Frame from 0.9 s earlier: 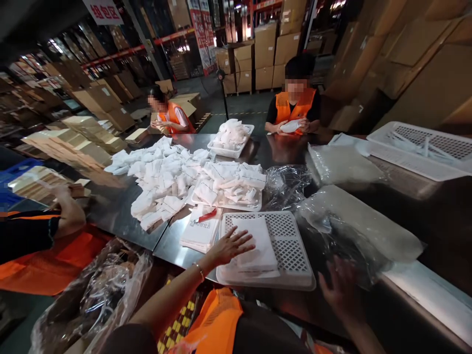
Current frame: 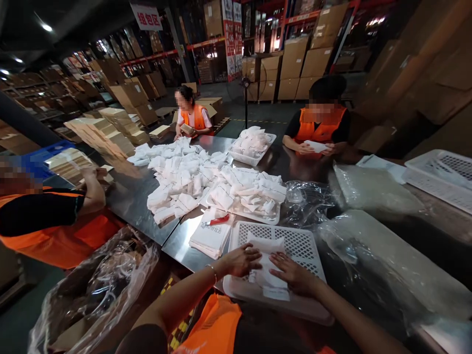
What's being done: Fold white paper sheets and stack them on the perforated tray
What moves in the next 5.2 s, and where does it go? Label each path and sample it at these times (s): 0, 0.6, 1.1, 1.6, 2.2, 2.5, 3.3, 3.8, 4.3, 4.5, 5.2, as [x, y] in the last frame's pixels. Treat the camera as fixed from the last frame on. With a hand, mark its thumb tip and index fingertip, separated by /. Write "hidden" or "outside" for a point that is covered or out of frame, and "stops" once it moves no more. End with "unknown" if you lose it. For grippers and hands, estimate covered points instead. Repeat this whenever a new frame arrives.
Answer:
white paper sheet with printed logo: [267, 264] [268, 257] [275, 257] [278, 247] [275, 261] [276, 260] [275, 255] [277, 269] [278, 263] [276, 263] [271, 257]
left hand: [252, 271]/[260, 266] [254, 272]/[262, 262] [256, 249]/[265, 249] [262, 242]/[268, 247] [258, 277]/[266, 271] [260, 278]/[266, 273] [259, 270]/[266, 262] [260, 251]/[266, 246] [251, 271]/[260, 267] [253, 267]/[260, 264] [262, 281]/[266, 270]
right hand: [286, 274]/[268, 271] [286, 272]/[278, 260] [292, 257]/[284, 252] unknown

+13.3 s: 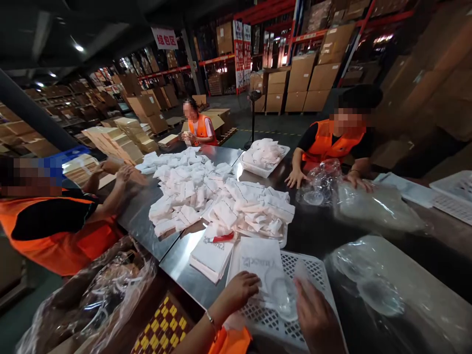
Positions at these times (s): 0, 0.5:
clear round plastic piece: [286, 294] [296, 277]
left hand: [257, 291]/[259, 297] [252, 291]/[251, 289]
right hand: [302, 300]/[288, 281] [292, 300]/[275, 283]

